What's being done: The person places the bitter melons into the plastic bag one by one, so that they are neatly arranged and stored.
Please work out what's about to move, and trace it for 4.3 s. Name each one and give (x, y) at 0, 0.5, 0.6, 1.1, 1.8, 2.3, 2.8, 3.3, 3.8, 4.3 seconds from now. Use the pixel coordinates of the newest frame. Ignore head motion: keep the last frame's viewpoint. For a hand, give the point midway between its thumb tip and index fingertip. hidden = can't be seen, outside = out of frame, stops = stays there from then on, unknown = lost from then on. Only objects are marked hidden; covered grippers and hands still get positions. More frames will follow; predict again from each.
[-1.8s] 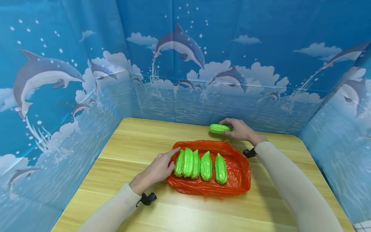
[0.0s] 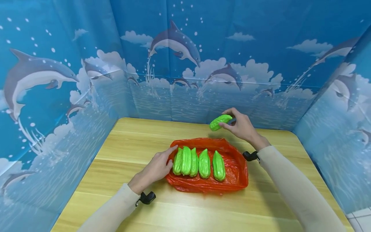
green bitter melon: (220, 122) (221, 123) (221, 123) (221, 127) (218, 138) (216, 146) (214, 155) (213, 159) stops
right hand: (228, 119) (227, 120) (228, 120) (229, 122) (227, 130) (223, 138) (219, 146) (218, 150) stops

